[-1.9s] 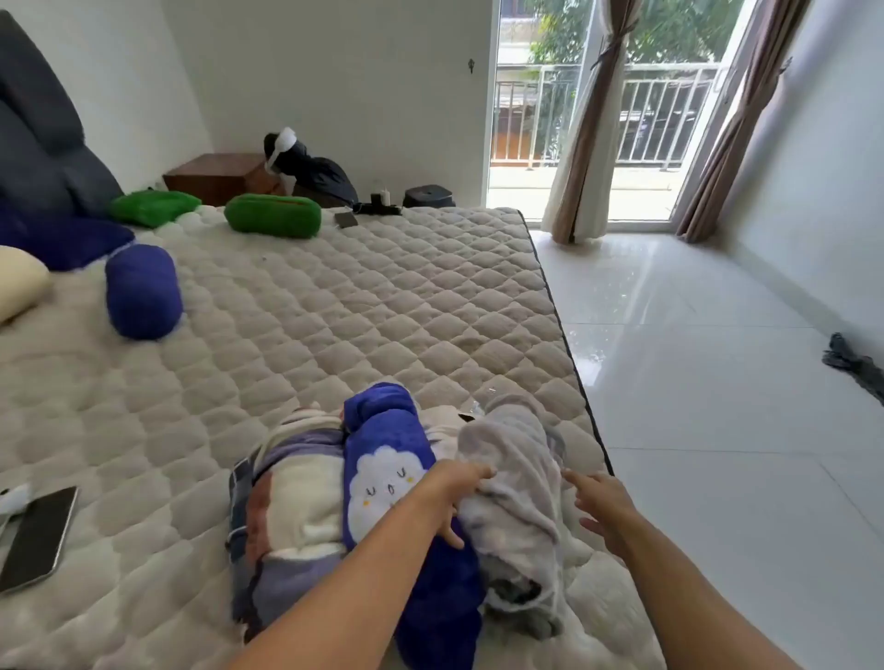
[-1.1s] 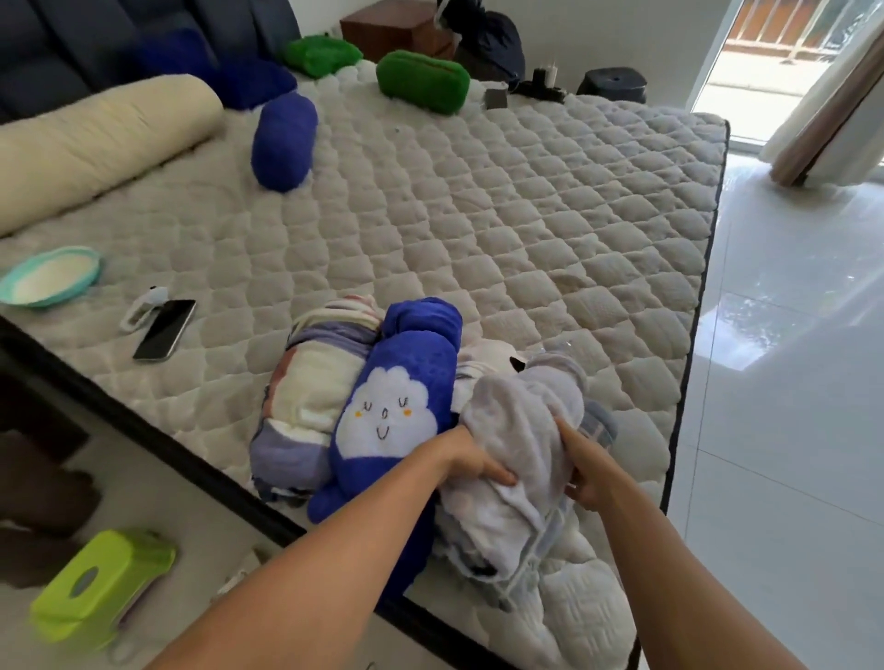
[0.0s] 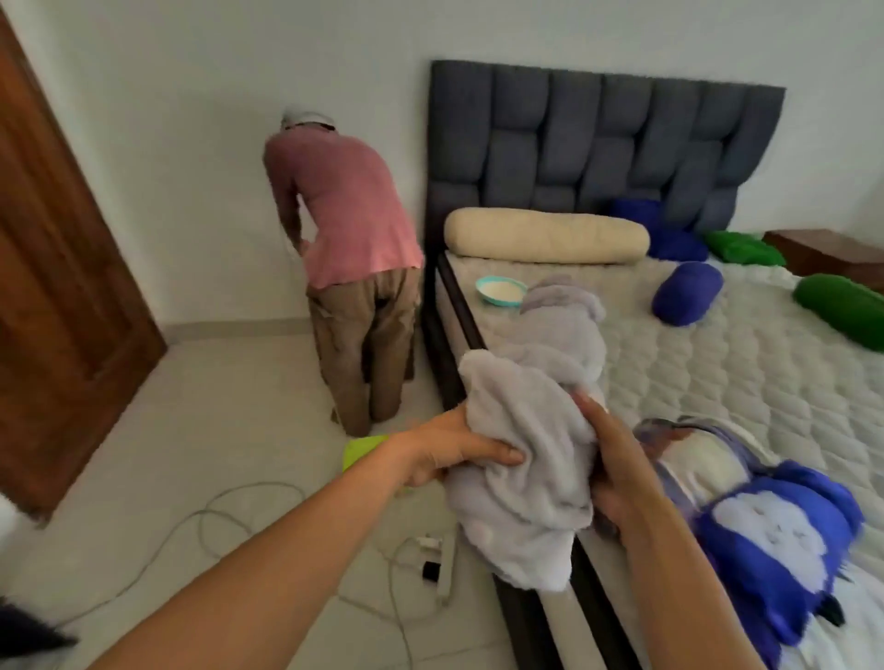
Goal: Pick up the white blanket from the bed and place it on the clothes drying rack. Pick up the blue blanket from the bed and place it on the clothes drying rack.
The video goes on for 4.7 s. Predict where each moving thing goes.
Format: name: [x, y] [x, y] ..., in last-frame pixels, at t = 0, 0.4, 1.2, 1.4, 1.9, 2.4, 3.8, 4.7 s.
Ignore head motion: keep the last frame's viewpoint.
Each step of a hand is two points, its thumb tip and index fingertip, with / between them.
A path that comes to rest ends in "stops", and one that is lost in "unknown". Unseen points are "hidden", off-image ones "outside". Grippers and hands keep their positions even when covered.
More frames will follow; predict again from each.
fluffy white rolled blanket: [536, 426] [133, 392] outside outside outside outside hidden hidden
blue rolled blanket with cloud face: [776, 550] [776, 550] [776, 550] [776, 550] [776, 550] [776, 550] [776, 550] [745, 543]
left hand: [531, 457]/[521, 408] [116, 422]/[141, 404] outside outside outside outside [560, 528]/[551, 529] [823, 519]/[755, 504]
right hand: [570, 392]/[553, 393] [177, 387]/[195, 380] outside outside outside outside outside [752, 559]/[753, 604]

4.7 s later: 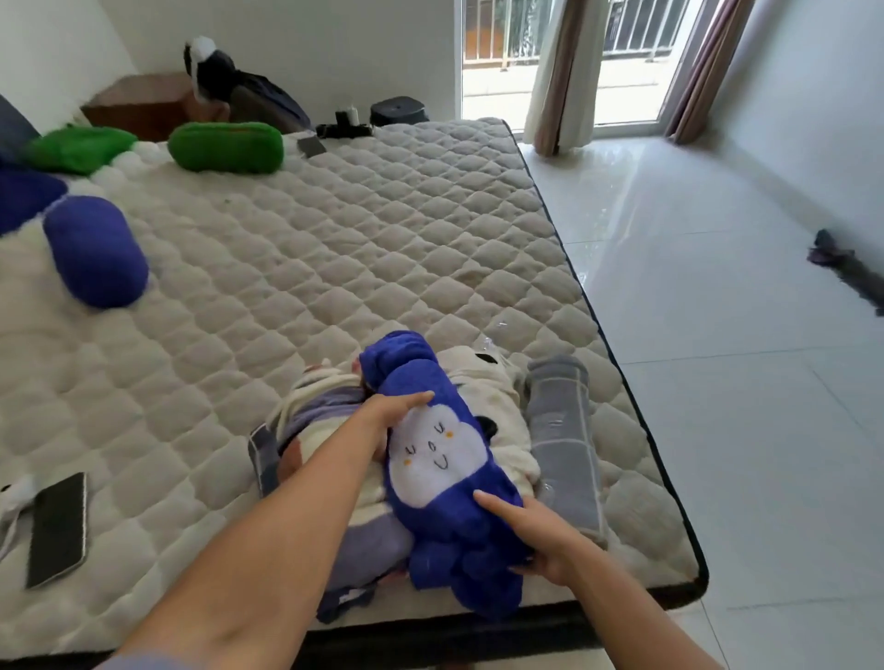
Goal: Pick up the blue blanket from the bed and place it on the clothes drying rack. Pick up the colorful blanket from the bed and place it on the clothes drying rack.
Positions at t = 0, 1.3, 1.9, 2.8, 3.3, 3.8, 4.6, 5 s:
blue rolled blanket with cloud face: [442, 467] outside hidden hidden hidden hidden hidden hidden
left hand: [445, 389]/[401, 409] outside unknown
right hand: [470, 495]/[489, 492] outside unknown

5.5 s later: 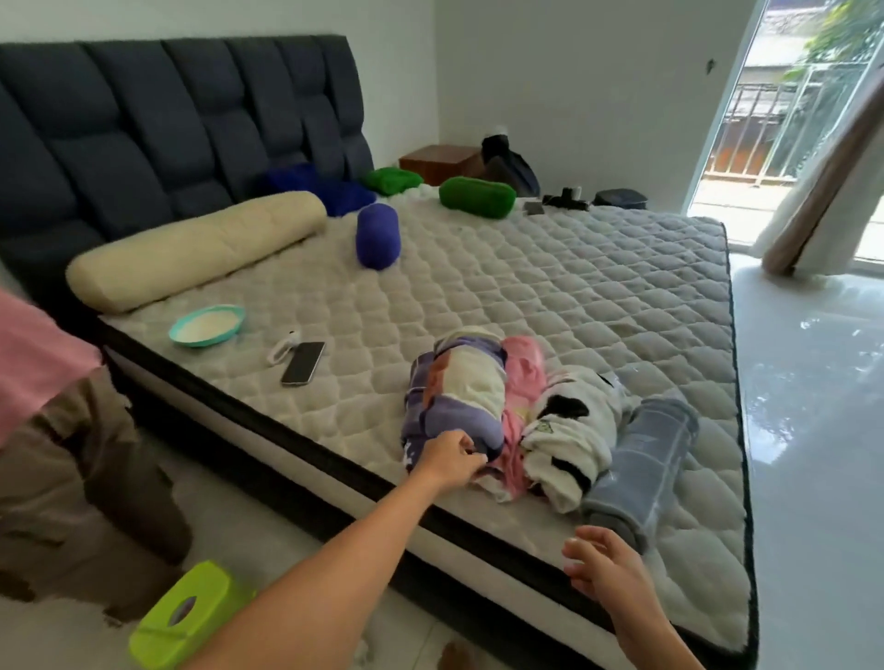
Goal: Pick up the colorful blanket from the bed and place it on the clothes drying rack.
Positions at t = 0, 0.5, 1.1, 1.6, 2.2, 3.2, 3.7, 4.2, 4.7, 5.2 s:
purple, cream and coral rolled blanket: [467, 390] [470, 391] [474, 392] [432, 357] [191, 629] hidden hidden hidden hidden hidden
left hand: [485, 457]/[477, 463] [456, 348]/[438, 341] [472, 349]/[461, 349] [399, 320]/[386, 326] [54, 630]/outside unknown
right hand: [565, 548]/[565, 540] [478, 420]/[462, 454] [487, 427]/[478, 441] [484, 373]/[476, 387] [321, 562]/[313, 598] unknown

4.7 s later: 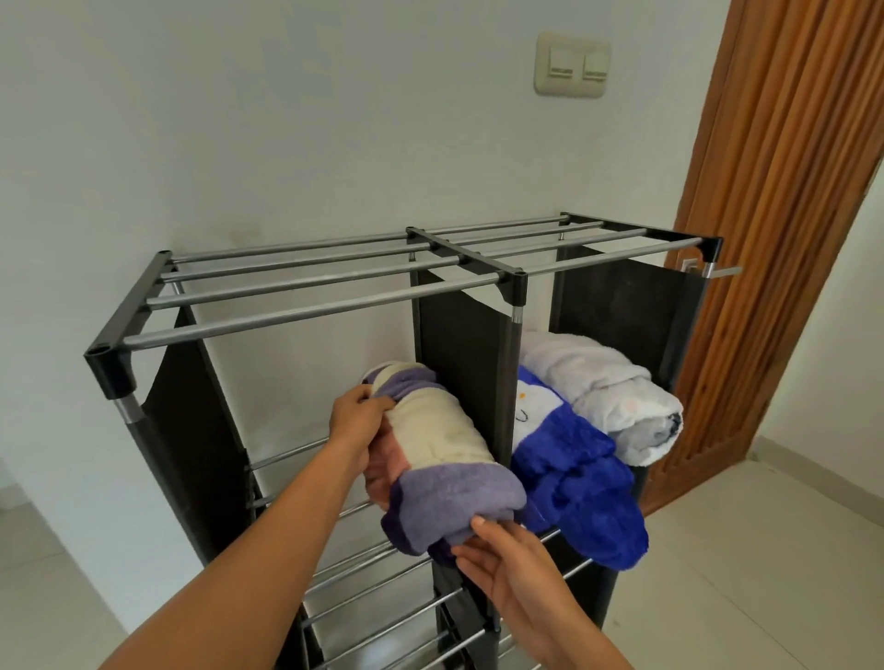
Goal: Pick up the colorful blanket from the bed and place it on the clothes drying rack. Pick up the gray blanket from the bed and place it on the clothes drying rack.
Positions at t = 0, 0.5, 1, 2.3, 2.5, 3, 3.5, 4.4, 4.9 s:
left hand: [393, 404]/[390, 400] [402, 413]/[377, 389] [724, 641]/[721, 634] unknown
right hand: [465, 521]/[456, 515] [454, 552]/[460, 515] outside unknown

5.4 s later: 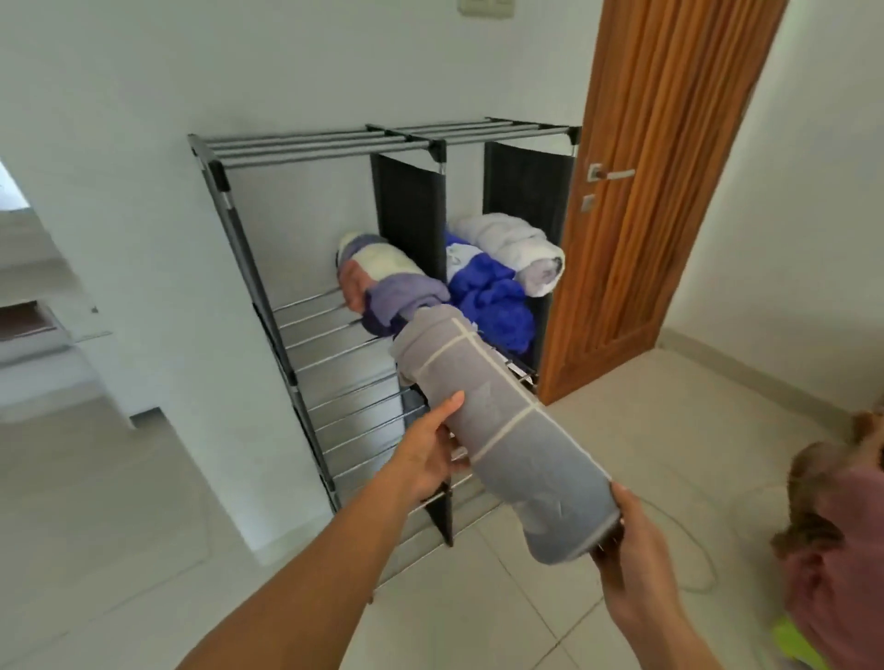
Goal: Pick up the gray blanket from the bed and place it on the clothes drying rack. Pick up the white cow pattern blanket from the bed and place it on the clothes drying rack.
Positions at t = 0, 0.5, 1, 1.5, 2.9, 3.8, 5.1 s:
gray checked rolled blanket: [504, 432] [375, 341] [338, 320] [329, 300] hidden hidden hidden
left hand: [469, 397]/[465, 404] [362, 308]/[337, 324] [348, 296]/[298, 300] [342, 277]/[291, 278] outside unknown
right hand: [607, 487]/[585, 484] [453, 376]/[439, 381] [382, 347]/[375, 354] [359, 342]/[361, 338] outside unknown

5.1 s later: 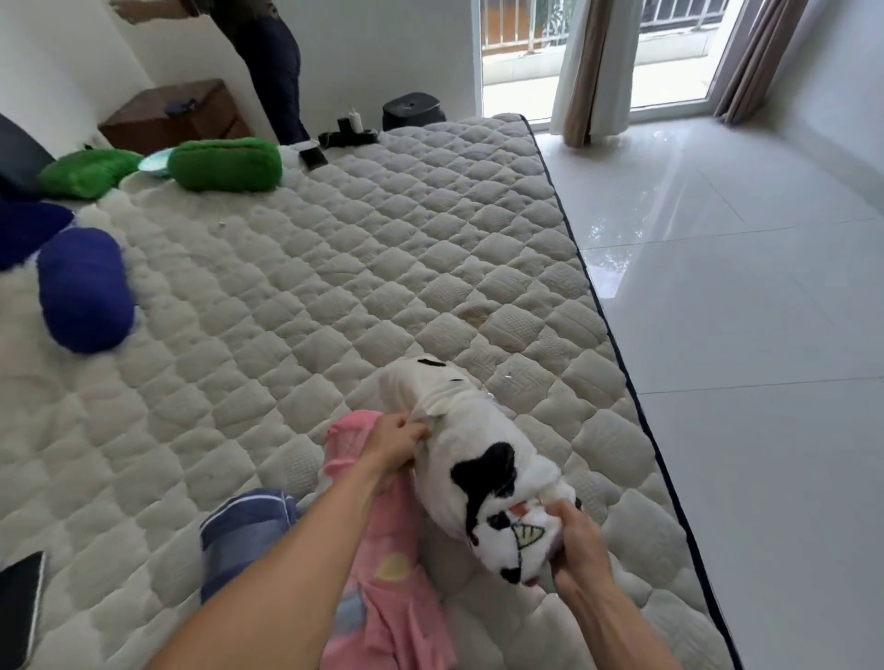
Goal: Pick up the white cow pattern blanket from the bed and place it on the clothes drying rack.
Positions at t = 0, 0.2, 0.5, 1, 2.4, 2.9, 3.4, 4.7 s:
white cow pattern rolled blanket: [477, 467] [426, 442] [218, 591] hidden hidden hidden hidden hidden
left hand: [426, 438]/[424, 438] [367, 424]/[372, 426] [69, 660]/[80, 645] unknown
right hand: [538, 509]/[535, 500] [499, 487]/[490, 470] [343, 556]/[325, 553] unknown

